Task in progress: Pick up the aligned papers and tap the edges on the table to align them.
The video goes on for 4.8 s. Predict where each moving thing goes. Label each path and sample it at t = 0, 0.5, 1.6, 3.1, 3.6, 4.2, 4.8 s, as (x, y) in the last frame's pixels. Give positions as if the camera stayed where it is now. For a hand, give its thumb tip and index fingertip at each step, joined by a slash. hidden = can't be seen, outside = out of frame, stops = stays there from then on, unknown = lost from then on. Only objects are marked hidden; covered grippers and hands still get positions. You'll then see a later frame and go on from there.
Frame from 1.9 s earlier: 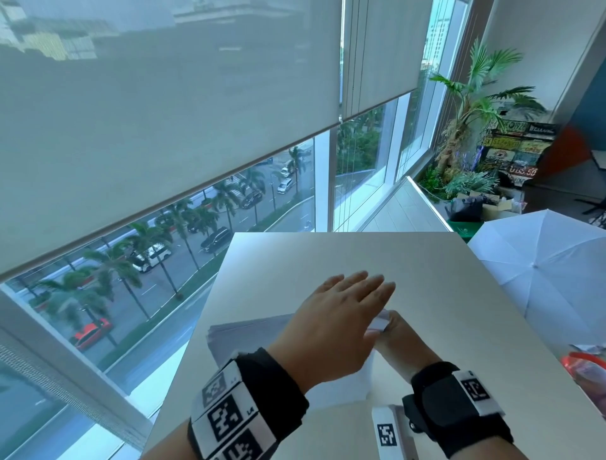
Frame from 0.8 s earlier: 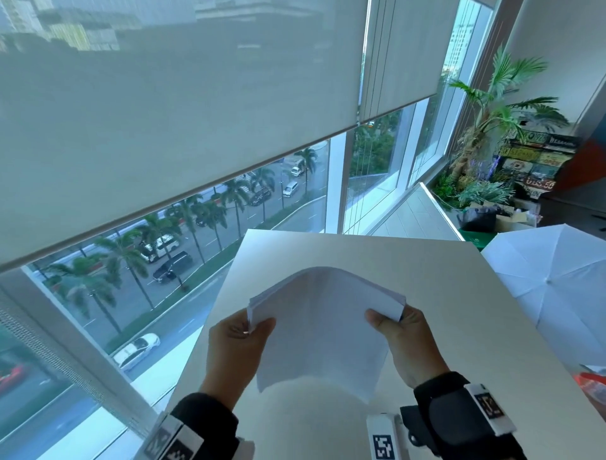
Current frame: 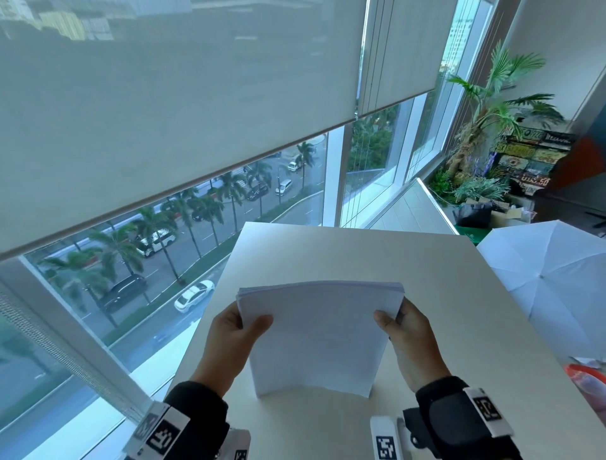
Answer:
stack of white papers: (317, 339) (312, 334) (334, 298) (314, 326) (317, 350) (314, 334) (313, 333)
left hand: (274, 320)/(272, 309) (265, 310)/(268, 304) (261, 320)/(262, 304) (262, 338)/(261, 334) (261, 334)/(253, 334) (252, 314)/(255, 327) (253, 314)/(255, 311)
right hand: (374, 314)/(370, 299) (370, 296)/(363, 284) (398, 280)/(400, 274) (368, 329)/(371, 315) (384, 329)/(388, 321) (382, 328)/(401, 294) (379, 340)/(364, 301)

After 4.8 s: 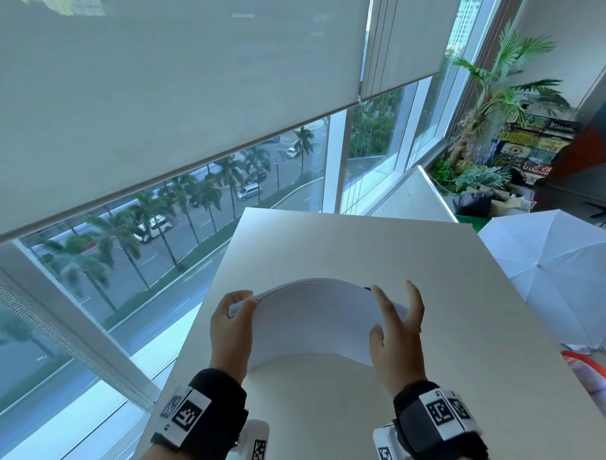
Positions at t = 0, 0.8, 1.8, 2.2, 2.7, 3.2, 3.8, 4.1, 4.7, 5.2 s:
stack of white papers: (317, 320) (318, 329) (321, 334) (321, 332) (323, 337) (314, 306) (316, 292) (314, 283) (320, 331) (316, 331)
left hand: (256, 300)/(257, 297) (262, 292)/(253, 283) (278, 292)/(257, 251) (302, 334)/(294, 295) (290, 316)/(301, 282) (292, 292)/(286, 294) (270, 304)/(272, 305) (282, 313)/(277, 317) (282, 315)/(279, 295) (280, 308)/(286, 291)
right hand: (383, 327)/(369, 288) (369, 319)/(376, 304) (383, 338)/(372, 316) (380, 340)/(371, 317) (381, 337)/(373, 316) (377, 281)/(388, 283) (369, 293)/(352, 276) (348, 296)/(347, 293) (356, 311)/(365, 296) (363, 295)/(381, 296)

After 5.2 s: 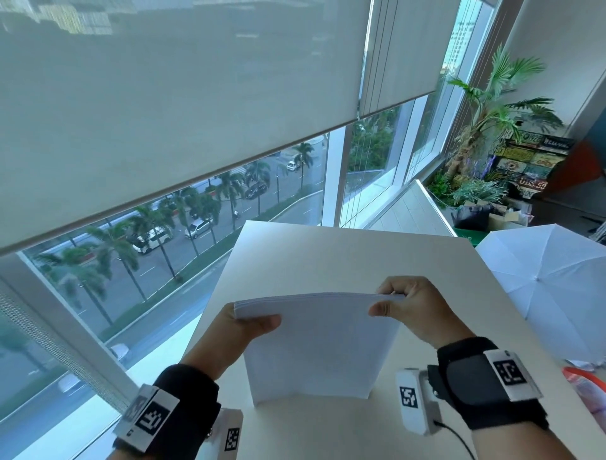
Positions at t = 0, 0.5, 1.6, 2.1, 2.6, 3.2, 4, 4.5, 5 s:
stack of white papers: (315, 345) (317, 351) (326, 302) (321, 342) (322, 347) (317, 352) (339, 291) (333, 343) (332, 347)
left hand: (280, 322)/(286, 305) (288, 323)/(295, 313) (265, 318)/(265, 314) (267, 341)/(269, 336) (257, 330)/(260, 323) (253, 327)/(260, 326) (288, 307)/(277, 281) (284, 320)/(288, 302) (281, 312)/(283, 300)
right hand: (361, 309)/(379, 310) (313, 307)/(307, 288) (395, 324)/(389, 304) (371, 339)/(377, 328) (379, 330)/(387, 326) (333, 323)/(331, 329) (378, 307)/(378, 294) (382, 346)/(370, 317) (374, 335)/(378, 317)

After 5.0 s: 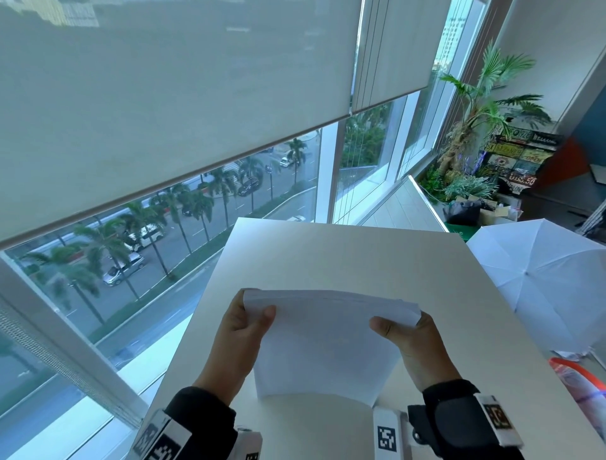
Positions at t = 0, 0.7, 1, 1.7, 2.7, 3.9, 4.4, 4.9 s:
stack of white papers: (324, 344) (324, 347) (325, 345) (324, 342) (360, 309) stops
left hand: (272, 310)/(274, 298) (266, 298)/(265, 288) (271, 350)/(276, 334) (265, 367)/(282, 357) (317, 313)/(317, 313) (339, 361)/(334, 330) (333, 355)/(334, 348) (331, 365)/(325, 325)
right hand: (366, 332)/(370, 314) (422, 318)/(390, 306) (378, 322)/(378, 312) (372, 385)/(372, 388) (406, 333)/(409, 330) (401, 366)/(394, 337) (409, 362)/(394, 351) (411, 368)/(396, 341)

